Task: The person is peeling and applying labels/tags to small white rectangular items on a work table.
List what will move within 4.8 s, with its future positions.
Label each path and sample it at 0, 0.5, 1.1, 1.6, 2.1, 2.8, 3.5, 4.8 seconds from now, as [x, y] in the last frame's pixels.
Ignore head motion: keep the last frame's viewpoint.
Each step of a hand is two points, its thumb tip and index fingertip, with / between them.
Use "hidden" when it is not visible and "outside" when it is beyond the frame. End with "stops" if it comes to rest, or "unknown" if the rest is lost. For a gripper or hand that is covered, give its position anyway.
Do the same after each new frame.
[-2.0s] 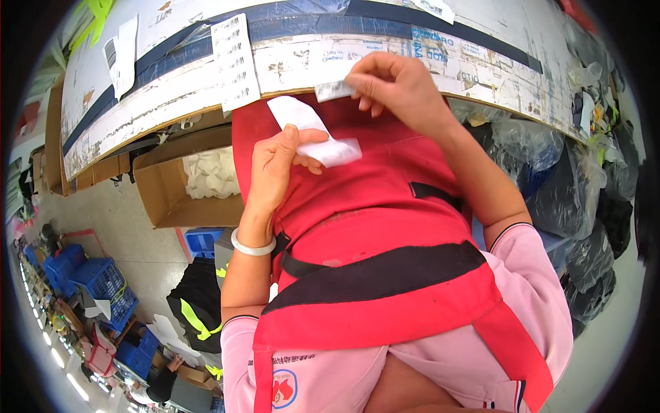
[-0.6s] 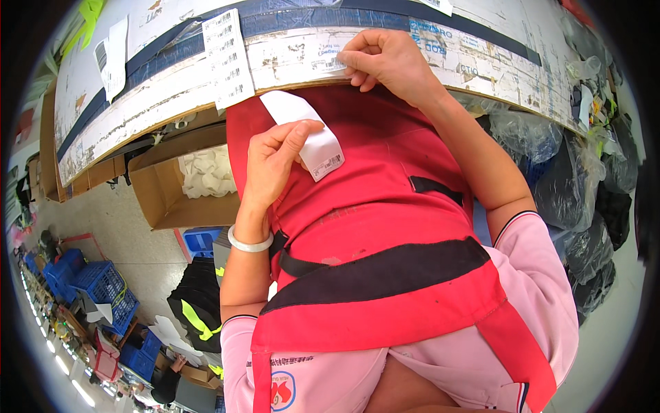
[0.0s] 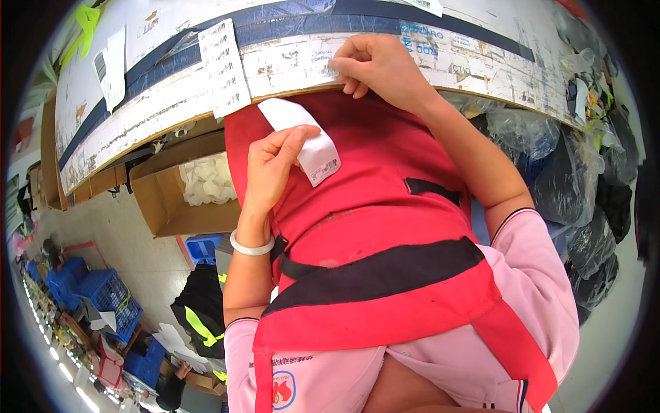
white label backing strip: [307, 140] [313, 143] [296, 118] [299, 130] [298, 130] [299, 132] [299, 139] hidden
barcode sticker: [324, 74] outside hidden hidden hidden hidden hidden hidden
barcode sticker: [324, 171] [331, 163] [313, 136] [318, 109] [321, 72] [319, 74] [351, 29] hidden
white rectangular tag: [320, 75] outside hidden hidden hidden hidden hidden hidden
white rectangular tag: hidden [322, 74] [322, 74] [322, 74] [322, 74] [317, 76] [351, 31] hidden
left hand: [300, 131]/[314, 132] [310, 150]/[313, 130] [316, 151]/[320, 135] [292, 138]/[314, 143] [291, 134]/[310, 137] [292, 134]/[309, 135] [289, 137]/[305, 141] [220, 143]/[217, 134]
right hand: [335, 62]/[339, 68] [426, 6]/[439, 5] [329, 136]/[330, 140] [333, 102]/[333, 103] [329, 61]/[335, 66] [327, 62]/[334, 67] [370, 27]/[370, 31] [242, 105]/[223, 85]

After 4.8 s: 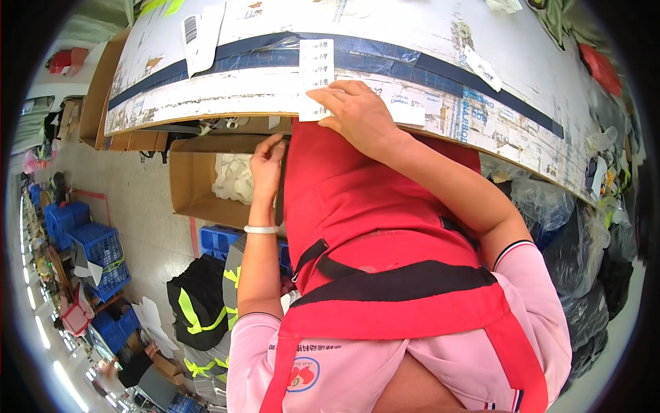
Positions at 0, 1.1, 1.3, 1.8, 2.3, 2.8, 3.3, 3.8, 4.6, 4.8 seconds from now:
barcode label strip: [316, 80] [328, 157] [352, 183] [359, 181] [360, 182] [367, 177] stops
barcode sticker: hidden hidden [347, 146] [357, 149] [365, 151] [377, 142] [403, 108] [396, 112] stops
left hand: [280, 145]/[278, 136] [337, 141]/[342, 139] [362, 156]/[366, 153] [370, 152]/[371, 156] [372, 152]/[372, 149] [382, 151]/[380, 149] [360, 144]/[367, 144] stops
right hand: [323, 118]/[314, 94] [362, 157]/[362, 155] [373, 144]/[371, 144] [388, 148]/[378, 152] [384, 157]/[376, 159] [396, 141]/[392, 144] [413, 104]/[413, 108] [404, 105]/[407, 111] [402, 106]/[405, 112] [399, 106]/[404, 110]

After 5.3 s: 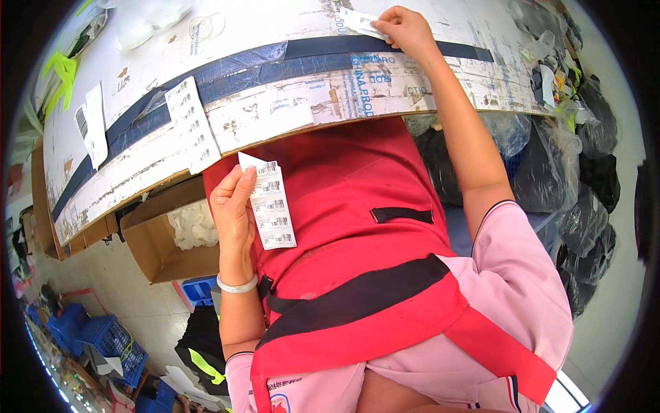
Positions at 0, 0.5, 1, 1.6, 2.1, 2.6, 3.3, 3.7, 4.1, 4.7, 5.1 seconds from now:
barcode sticker: [264, 169] [269, 166] [264, 177] [281, 117] [281, 119] [279, 120] [363, 23] hidden hidden hidden hidden
barcode sticker: hidden hidden hidden [265, 186] [266, 188] [265, 187] [263, 192] [264, 184] [264, 179] [280, 124] [282, 120]
white rectangular tag: [288, 120] [288, 120] [288, 120] [288, 120] [288, 120] [278, 123] [361, 22] hidden hidden hidden hidden
left hand: [251, 172]/[257, 164] [255, 169]/[261, 164] [240, 163]/[257, 166] [235, 160]/[252, 161] [237, 161]/[254, 162] [236, 162]/[254, 163] [231, 163]/[252, 160] [226, 162]/[245, 156] [266, 185]/[261, 160] [256, 166]/[278, 170] [235, 163]/[265, 159]
right hand: [372, 20]/[377, 22] [287, 141]/[288, 140] [283, 185]/[282, 183] [290, 107]/[294, 108] [289, 109]/[295, 111] [285, 110]/[294, 112] [374, 28]/[380, 28] [298, 142]/[300, 140] [283, 187]/[285, 190] [294, 114]/[295, 116] [289, 107]/[294, 110]

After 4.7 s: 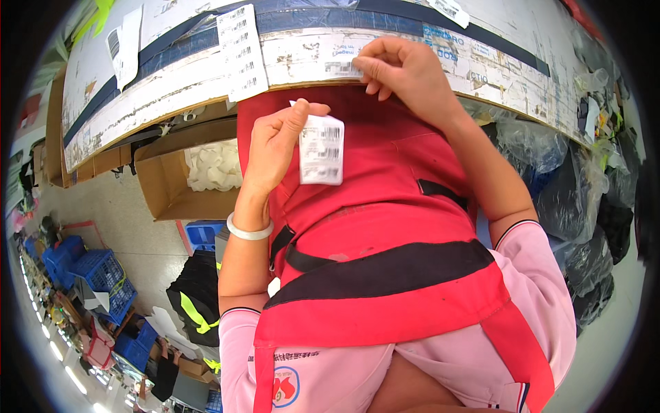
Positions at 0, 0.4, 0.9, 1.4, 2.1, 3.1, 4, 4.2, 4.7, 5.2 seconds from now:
barcode sticker: [342, 69] [343, 67] [342, 67] [341, 67] [442, 3] hidden hidden hidden hidden hidden
barcode sticker: [323, 133] [321, 145] [321, 145] [320, 144] [325, 150] [329, 93] [341, 66] [341, 67] [339, 66] [436, 1]
white rectangular tag: [342, 70] [342, 70] [342, 70] [338, 69] [440, 1] hidden hidden hidden hidden hidden
white rectangular tag: hidden hidden hidden hidden [339, 68] [339, 68] [339, 68] [339, 68] [336, 68] [432, 0]
left hand: [307, 105]/[327, 117] [285, 97]/[316, 102] [289, 98]/[313, 102] [289, 98]/[313, 101] [312, 135]/[315, 114] [303, 118]/[324, 121] [303, 115]/[320, 117] [304, 115]/[320, 118] [303, 113]/[322, 115] [317, 137]/[321, 115]
right hand: [361, 62]/[360, 66] [355, 55]/[357, 61] [352, 56]/[356, 62] [348, 57]/[353, 62] [446, 9]/[459, 13] [349, 84]/[349, 87] [352, 56]/[357, 62] [352, 56]/[356, 62] [350, 57]/[355, 63] [446, 9]/[454, 10]

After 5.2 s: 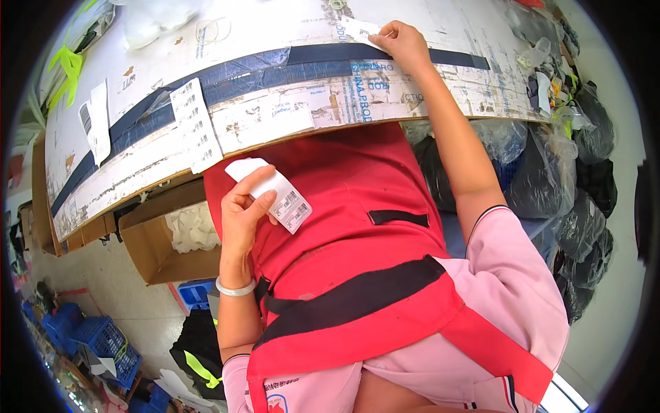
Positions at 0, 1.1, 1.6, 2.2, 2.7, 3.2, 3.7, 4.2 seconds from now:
barcode label strip: [276, 194] [264, 176] [274, 189] [275, 188] [275, 189] [273, 189] [284, 185] [259, 170]
barcode sticker: [287, 204] [282, 177] [284, 121] [283, 122] [281, 123] [304, 88] [372, 32] hidden
barcode sticker: hidden hidden [295, 207] [296, 207] [295, 208] [294, 207] [297, 201] [280, 178]
white rectangular tag: [289, 123] [289, 123] [289, 123] [289, 123] [281, 124] [307, 92] [370, 31] hidden
left hand: [273, 192]/[274, 171] [263, 183]/[281, 180] [258, 177]/[279, 179] [263, 177]/[280, 176] [263, 178]/[280, 176] [259, 180]/[276, 179] [278, 188]/[280, 174] [277, 187]/[279, 173]
right hand: [373, 37]/[382, 35] [292, 163]/[293, 162] [291, 110]/[295, 113] [289, 111]/[296, 114] [290, 113]/[294, 117] [321, 79]/[321, 82] [379, 41]/[387, 39] [293, 181]/[295, 183]

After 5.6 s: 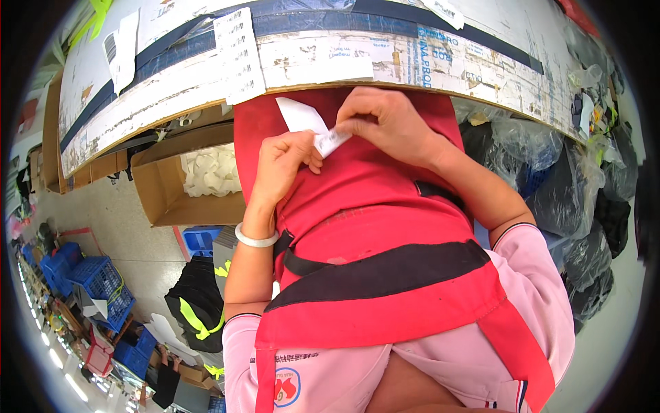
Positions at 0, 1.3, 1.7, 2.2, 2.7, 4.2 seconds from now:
barcode label strip: [307, 122] [313, 136] stops
barcode sticker: [332, 139] [342, 51] [343, 55] [337, 66] [337, 66] [351, 59]
left hand: [315, 139]/[325, 146] [305, 126]/[320, 140] stops
right hand: [345, 129]/[345, 124] [357, 84]/[347, 42] [360, 51]/[361, 50] [350, 57]/[353, 63] [347, 57]/[353, 62] [363, 50]/[366, 57]

